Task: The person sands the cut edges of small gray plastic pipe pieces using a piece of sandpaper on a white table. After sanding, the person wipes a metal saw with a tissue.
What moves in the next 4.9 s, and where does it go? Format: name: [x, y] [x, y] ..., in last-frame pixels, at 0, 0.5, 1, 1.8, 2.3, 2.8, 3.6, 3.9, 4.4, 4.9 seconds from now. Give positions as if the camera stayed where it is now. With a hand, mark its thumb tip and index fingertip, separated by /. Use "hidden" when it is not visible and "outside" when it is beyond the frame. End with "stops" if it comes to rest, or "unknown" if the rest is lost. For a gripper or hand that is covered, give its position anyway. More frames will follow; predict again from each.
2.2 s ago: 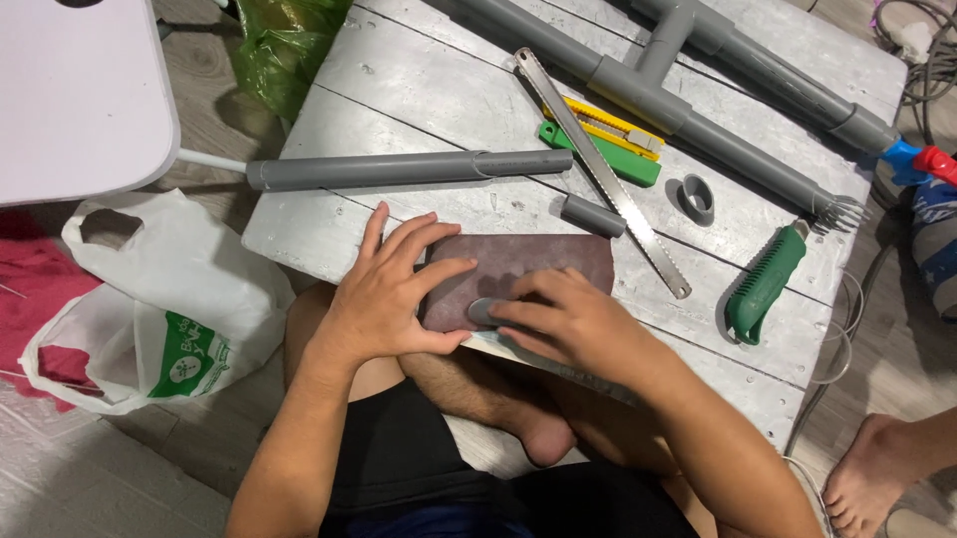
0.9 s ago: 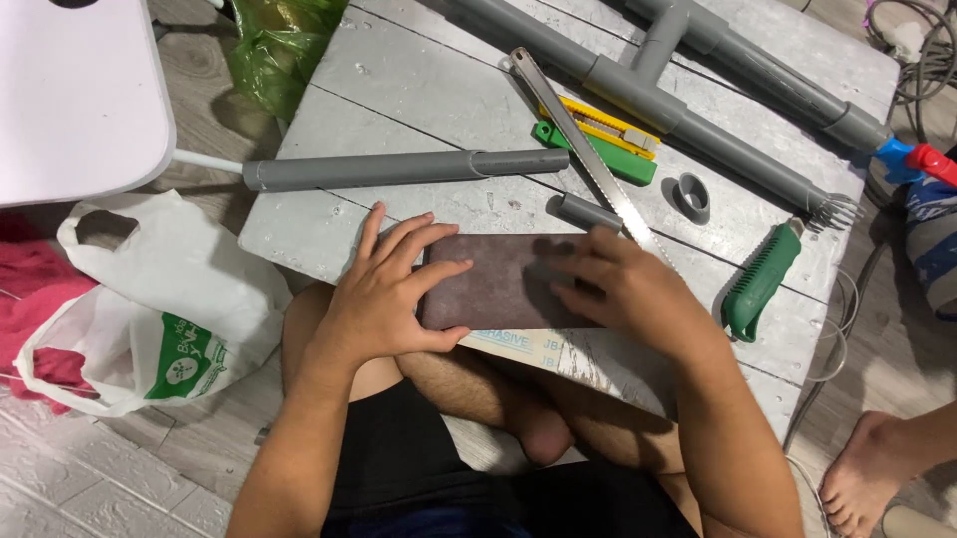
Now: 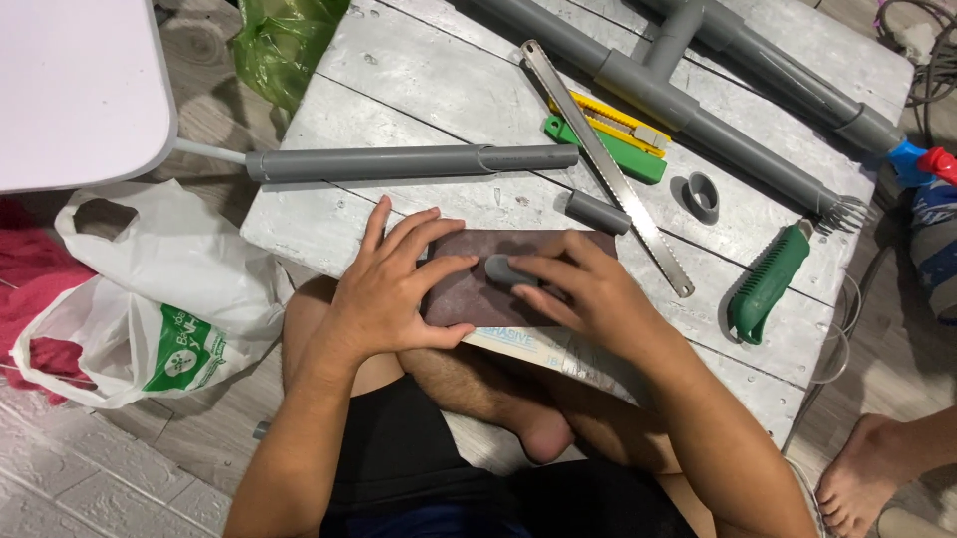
small angle-cut gray pipe piece: [507, 271] [501, 307] [564, 262] [601, 290] [607, 320] [608, 311] [622, 259] [632, 254] [632, 255] [687, 179]
right hand: [526, 293]/[517, 267] [518, 325]/[507, 308] [577, 282]/[568, 259] [608, 316]/[603, 292] [618, 343]/[604, 324] [612, 333]/[598, 315] [647, 241]/[618, 211] [654, 231]/[616, 215] [659, 233]/[619, 217] [710, 176]/[710, 147]

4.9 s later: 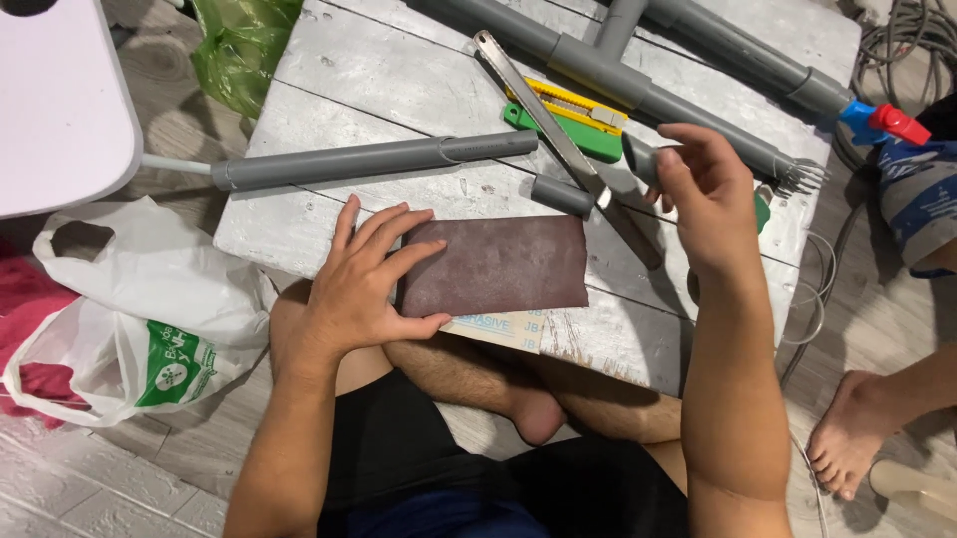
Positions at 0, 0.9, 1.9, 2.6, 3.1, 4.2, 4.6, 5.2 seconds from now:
small angle-cut gray pipe piece: [643, 160] [628, 173] [639, 172] stops
thin straight gray pipe: [490, 145] [490, 145] [618, 142] [534, 178] [416, 284] [429, 296] [432, 297] [442, 301]
metal hacksaw blade: [568, 149] [568, 149] [568, 149] [568, 149] [568, 149] [579, 144] [574, 147] [561, 169]
left hand: [446, 317]/[443, 245] [412, 170]/[410, 138] [404, 183]/[405, 151] [438, 187]/[435, 144] [311, 297]/[295, 271] [360, 327]/[345, 301] [363, 329]/[349, 303] [381, 332]/[367, 305]
right hand: [667, 157]/[665, 129] [632, 167]/[645, 147] [712, 139]/[716, 127] [621, 206]/[638, 166] [614, 242]/[636, 197] [638, 216]/[637, 199] [634, 206]/[640, 185] [638, 263]/[649, 227]

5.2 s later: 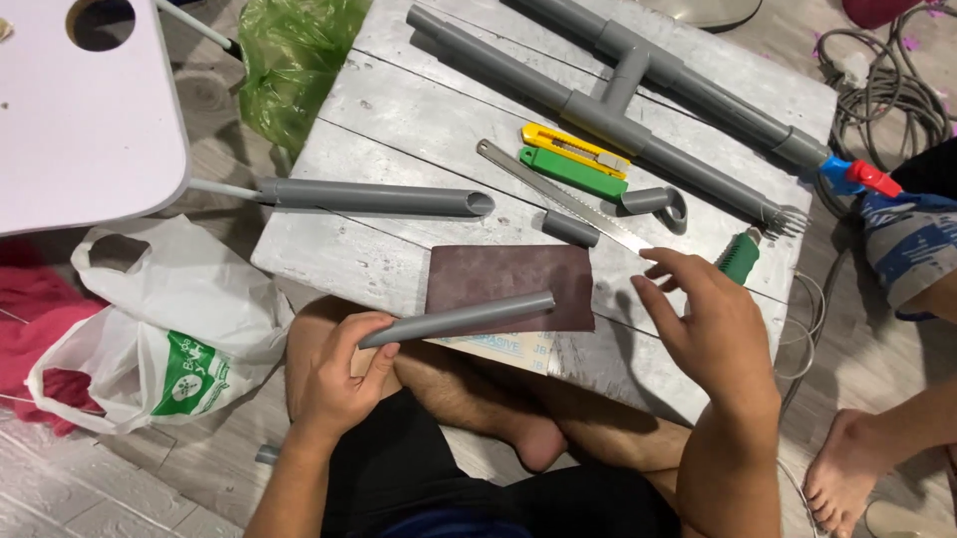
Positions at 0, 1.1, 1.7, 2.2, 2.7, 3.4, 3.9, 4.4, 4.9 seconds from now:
maroon sandpaper sheets: [510, 285] [510, 285] [510, 285] [510, 285] [510, 285] [510, 285] [510, 285] [534, 254] [475, 146]
thin straight gray pipe: [456, 320] [456, 319] [468, 328] [484, 292] [518, 282] [511, 274] [511, 229] [464, 201] [434, 95]
metal hacksaw blade: [568, 200] [571, 198] [612, 231] [663, 225] [632, 242] [611, 230] [702, 226] [733, 245] [702, 245]
left hand: [398, 348]/[386, 320] [401, 345]/[403, 310] [429, 346]/[395, 336] [453, 320]/[430, 291] [488, 302]/[463, 274] [480, 285]/[468, 258] [480, 263]/[446, 254] [475, 259]/[438, 255] [412, 150]/[369, 159]
right hand: [639, 286]/[649, 253] [656, 244]/[667, 240] [658, 288]/[660, 294] [678, 332]/[685, 337] [651, 339]/[656, 347] [634, 328]/[635, 338] [666, 332]/[662, 338] [671, 338]/[668, 344] [659, 340]/[661, 341]

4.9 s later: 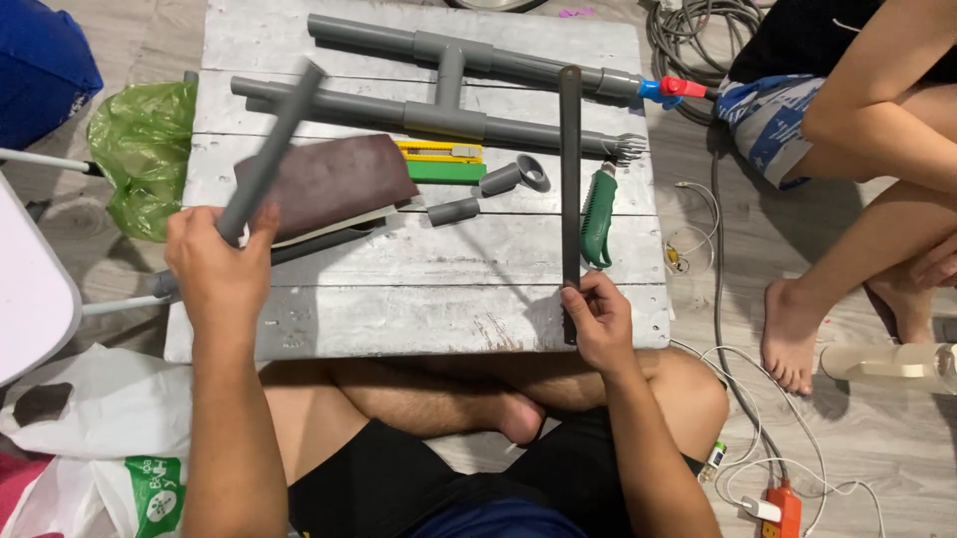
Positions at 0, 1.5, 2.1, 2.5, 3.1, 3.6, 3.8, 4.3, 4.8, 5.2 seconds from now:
thin straight gray pipe: [269, 155] [406, 296] stops
metal hacksaw blade: [570, 199] [499, 207] [499, 205] [494, 206] [502, 213] stops
left hand: [272, 211]/[235, 232] [391, 310]/[352, 287] [384, 298]/[349, 284] [377, 294]/[348, 287] [358, 280]/[339, 288] [357, 284]/[339, 288] [355, 280]/[337, 289] [347, 280]/[337, 291] stops
right hand: [565, 294]/[568, 295] [544, 260]/[552, 256] [537, 265]/[553, 244] [543, 268]/[552, 249] [570, 266]/[570, 263] [582, 262]/[581, 259] [582, 263]/[585, 255] [591, 264]/[593, 255] [598, 261]/[601, 254] [599, 258]/[600, 252]

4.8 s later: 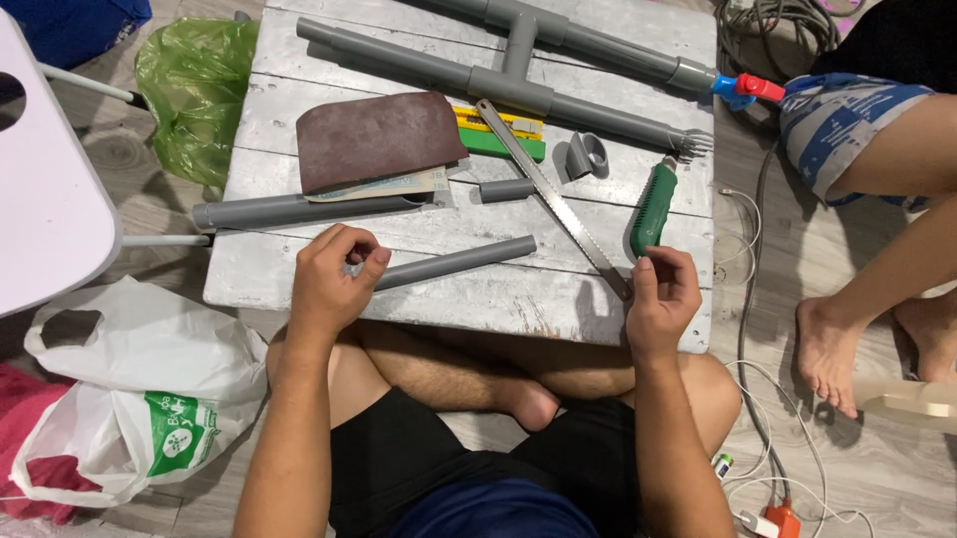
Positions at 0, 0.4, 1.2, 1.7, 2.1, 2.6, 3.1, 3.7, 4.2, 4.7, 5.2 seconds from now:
white paper tissue: hidden hidden hidden [773, 175] [803, 180] [787, 231] [781, 236] [742, 211] [732, 221] [748, 225] [765, 223]
left hand: [393, 245]/[376, 256] [388, 243]/[375, 257] [386, 243]/[376, 257] [393, 253]/[379, 253] [620, 208]/[623, 180] [731, 212]/[684, 192] [715, 183]/[738, 115] [746, 166]/[734, 92] [735, 163]/[734, 96] [741, 166]/[732, 101] [734, 154]/[724, 87]
right hand: [643, 260]/[646, 253] [645, 256]/[646, 251] [714, 292]/[712, 288] [827, 303]/[826, 289] [771, 176]/[787, 175] [780, 243]/[780, 239] [779, 258]/[789, 244] [730, 196]/[729, 213] [728, 213]/[721, 230] [750, 220]/[774, 207] [792, 231]/[775, 246]

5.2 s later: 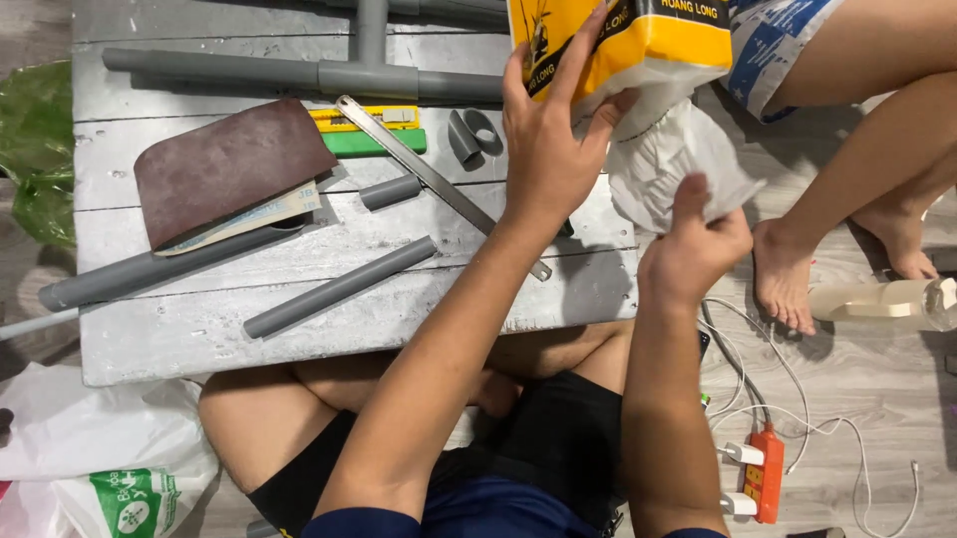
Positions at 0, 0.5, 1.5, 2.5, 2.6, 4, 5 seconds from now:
white paper tissue: [680, 172] [664, 154] [674, 143] [638, 242] [610, 281] [510, 339] [464, 357]
white paper tissue: hidden hidden [601, 178] [474, 246] [467, 244] [494, 339] [461, 358]
left hand: [629, 101]/[592, 28] [620, 91]/[584, 22] [579, 216]/[577, 232] [422, 331]/[418, 355] [393, 310]/[415, 312] [466, 359]/[482, 366] [437, 355]/[442, 344]
right hand: [702, 180]/[693, 196] [667, 149]/[658, 170] [643, 157]/[645, 132] [636, 251]/[651, 222] [630, 285]/[624, 248] [521, 376]/[550, 313] [494, 231]/[503, 195]

